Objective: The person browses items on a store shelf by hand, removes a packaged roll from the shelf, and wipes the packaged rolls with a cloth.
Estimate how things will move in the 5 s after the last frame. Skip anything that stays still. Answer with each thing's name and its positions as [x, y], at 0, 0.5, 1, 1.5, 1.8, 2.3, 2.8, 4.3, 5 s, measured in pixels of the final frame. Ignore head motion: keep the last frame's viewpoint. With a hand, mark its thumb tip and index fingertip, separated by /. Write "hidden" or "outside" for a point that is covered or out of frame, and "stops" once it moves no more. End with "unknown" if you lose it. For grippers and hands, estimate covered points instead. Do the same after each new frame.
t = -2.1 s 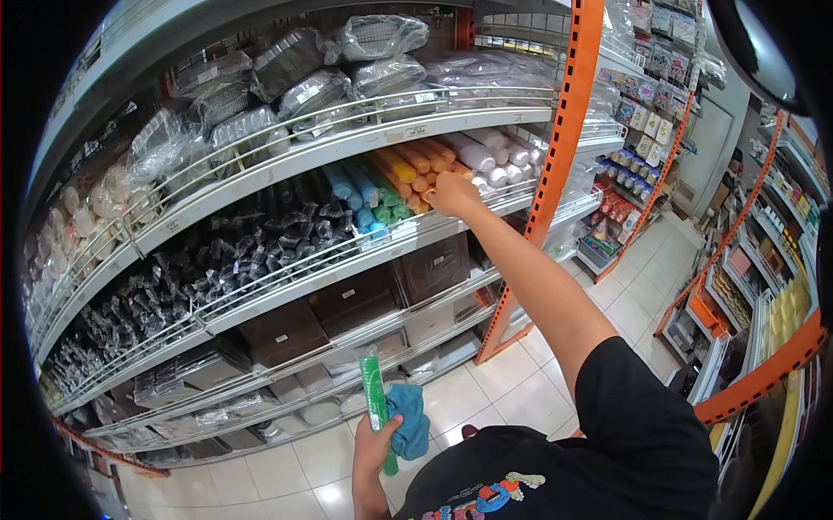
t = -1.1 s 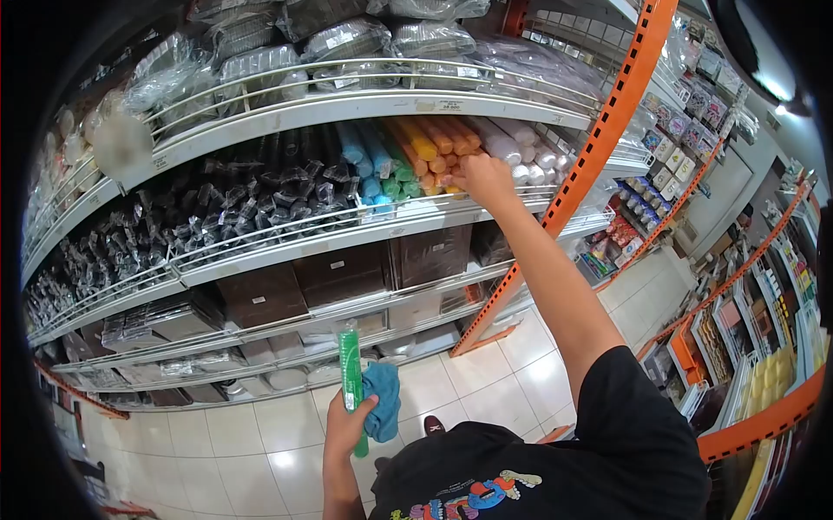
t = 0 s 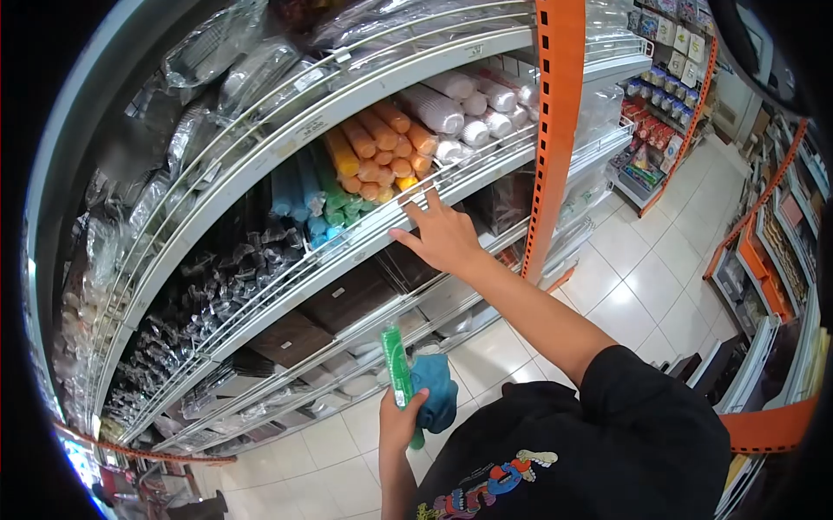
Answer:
green packaged roll: [398, 373] [437, 350] [419, 366] [383, 394] [373, 405] [355, 428] [381, 400] hidden [355, 399]
teal cloth: [435, 391] [468, 366] [452, 387] [409, 420] [398, 430] [379, 446] [417, 418] hidden [379, 419]
left hand: [424, 390]/[415, 382] [461, 367]/[450, 359] [444, 387]/[434, 378] [403, 420]/[400, 406] [390, 434]/[381, 416] [371, 445]/[366, 433] [403, 417]/[396, 411] unknown
right hand: [395, 234]/[408, 202] [393, 228]/[413, 199] [395, 225]/[409, 202] [394, 214]/[415, 196] [436, 191]/[438, 178] [388, 240]/[399, 209] [365, 245]/[379, 214] [359, 232]/[381, 219] [354, 236]/[376, 219]

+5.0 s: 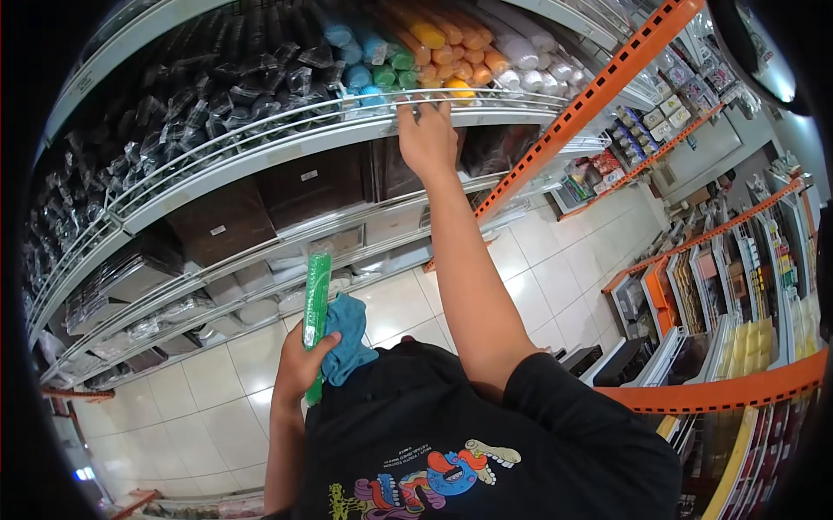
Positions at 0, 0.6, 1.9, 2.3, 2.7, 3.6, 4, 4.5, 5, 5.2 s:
green packaged roll: [316, 308] [328, 300] [336, 280] [338, 285] [292, 309] [277, 317] [267, 323] [275, 321] [305, 307] [318, 304]
teal cloth: [346, 338] [356, 330] [369, 310] [372, 312] [331, 330] [310, 342] [298, 347] [308, 347] [337, 335] [348, 332]
left hand: [336, 336]/[330, 326] [347, 327]/[341, 316] [357, 307]/[350, 298] [359, 310]/[351, 302] [320, 327]/[313, 320] [301, 340]/[295, 330] [290, 346]/[284, 334] [299, 343]/[292, 333] [329, 331]/[319, 319] [342, 329]/[332, 317]
right hand: [403, 104]/[419, 103] [399, 111]/[424, 105] [443, 86]/[454, 79] [446, 88]/[452, 89] [433, 81]/[454, 75] [436, 62]/[458, 60] [436, 70]/[465, 67] [427, 57]/[441, 56] [431, 61]/[441, 62] [440, 67]/[451, 67]

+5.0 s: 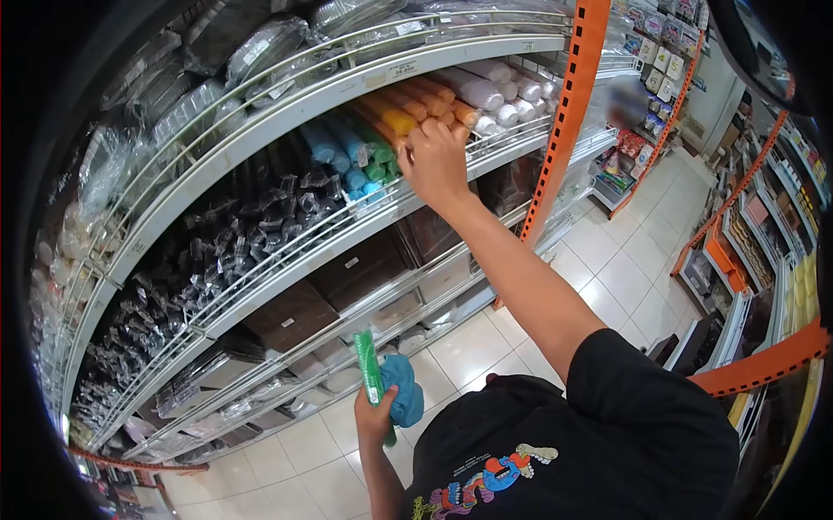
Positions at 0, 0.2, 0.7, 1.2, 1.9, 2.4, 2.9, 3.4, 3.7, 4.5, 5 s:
green packaged roll: [371, 372] [380, 368] [405, 345] [444, 325] [454, 321] [460, 307] [409, 328] [387, 333] [380, 337] [399, 341] [404, 354]
teal cloth: [402, 390] [410, 386] [436, 364] [475, 344] [487, 336] [487, 323] [435, 347] [408, 353] [402, 357] [422, 363] [430, 372]
left hand: [393, 388]/[385, 380] [404, 384]/[395, 376] [429, 360]/[416, 355] [468, 339]/[452, 335] [482, 332]/[462, 328] [484, 322]/[468, 318] [429, 347]/[417, 345] [403, 354]/[392, 349] [396, 356]/[386, 353] [417, 363]/[406, 359] [424, 371]/[412, 373]
right hand: [403, 148]/[412, 145] [412, 151]/[421, 147] [420, 176]/[425, 141] [414, 181]/[419, 149] [448, 166]/[450, 143] [448, 141]/[448, 132] [437, 145]/[435, 138] [450, 151]/[451, 144] [432, 152]/[428, 144] [421, 151]/[421, 148] [449, 124]/[447, 122]

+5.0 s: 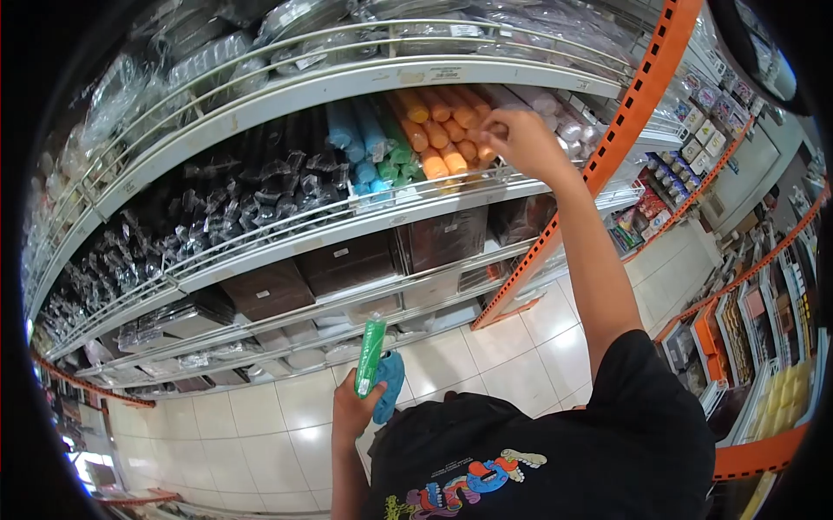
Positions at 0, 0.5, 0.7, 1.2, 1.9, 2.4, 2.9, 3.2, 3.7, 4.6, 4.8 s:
green packaged roll: [368, 360] [377, 367] [395, 366] [427, 366] [391, 361] [338, 349] [330, 342] [337, 338] [362, 333] [378, 335] [370, 333]
teal cloth: [389, 385] [400, 391] [419, 388] [451, 387] [410, 384] [358, 374] [346, 367] [353, 364] [385, 358] [401, 359] [392, 359]
left hand: [384, 383]/[372, 381] [395, 389]/[383, 381] [413, 388]/[400, 379] [446, 385]/[430, 377] [402, 384]/[392, 376] [352, 370]/[346, 360] [340, 365]/[334, 356] [347, 362]/[340, 355] [378, 356]/[371, 348] [394, 361]/[383, 347] [386, 355]/[375, 346]
right hand: [478, 143]/[477, 140] [483, 154]/[486, 145] [490, 152]/[495, 146] [519, 147]/[517, 135] [499, 159]/[498, 155] [496, 152]/[487, 145] [503, 152]/[496, 148] [506, 156]/[504, 155] [486, 155]/[484, 149] [483, 170]/[487, 163] [485, 171]/[491, 163]

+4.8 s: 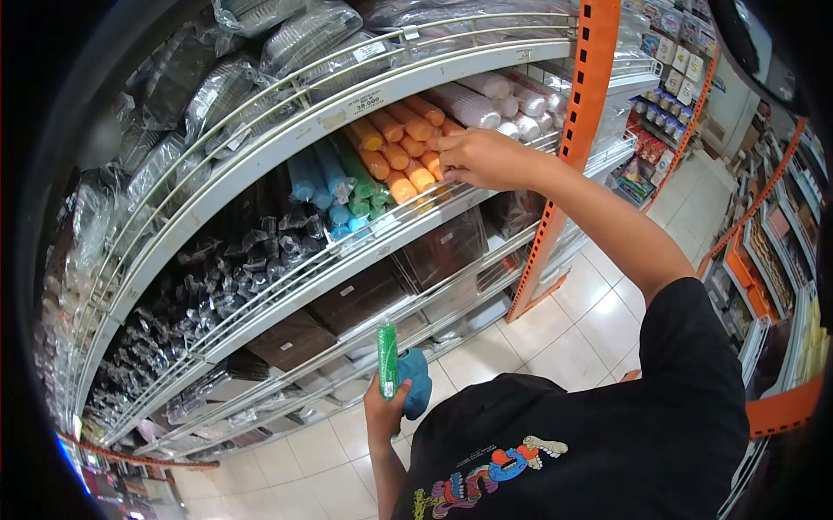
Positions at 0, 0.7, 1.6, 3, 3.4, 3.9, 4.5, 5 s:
green packaged roll: [388, 363] [350, 369] [378, 367] [449, 365] [388, 393] [350, 426] [351, 428] [435, 367]
teal cloth: [415, 382] [374, 394] [405, 388] [475, 387] [411, 415] [374, 446] [380, 445] [465, 384]
left hand: [408, 381]/[397, 374] [366, 392]/[357, 378] [399, 388]/[385, 379] [468, 387]/[453, 378] [405, 414]/[393, 403] [367, 445]/[360, 440] [375, 445]/[363, 438] [459, 384]/[440, 378]
right hand: [449, 180]/[453, 170] [431, 136]/[441, 127] [439, 140]/[452, 138] [479, 143]/[482, 138] [441, 157]/[445, 139] [438, 148]/[446, 145] [454, 158]/[467, 155] [428, 154]/[432, 149]

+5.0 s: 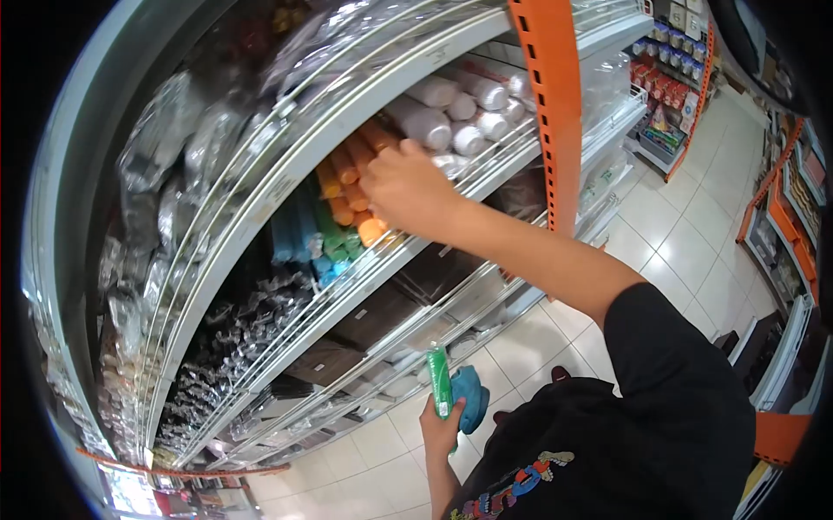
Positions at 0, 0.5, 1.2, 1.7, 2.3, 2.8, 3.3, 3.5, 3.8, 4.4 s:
green packaged roll: [440, 383] [436, 398] [405, 415] [393, 429] [410, 428] [443, 410] [423, 395] [407, 408] [397, 411] [400, 426]
teal cloth: [470, 398] [469, 409] [427, 429] [415, 439] [441, 433] [472, 414] [452, 410] [430, 425] [415, 429] [418, 445]
left hand: [462, 399]/[447, 392] [461, 412]/[447, 407] [422, 431]/[415, 427] [409, 443]/[402, 443] [434, 441]/[423, 434] [466, 425]/[456, 425] [444, 416]/[433, 408] [423, 429]/[413, 419] [409, 433]/[401, 422] [412, 448]/[405, 440]
right hand: [374, 199]/[377, 192] [385, 188]/[388, 191] [381, 190]/[387, 185] [392, 212]/[393, 205] [357, 214]/[358, 210] [360, 225]/[356, 210] [344, 223]/[347, 221] [335, 255]/[331, 247] [342, 258]/[345, 248] [332, 222]/[344, 202]

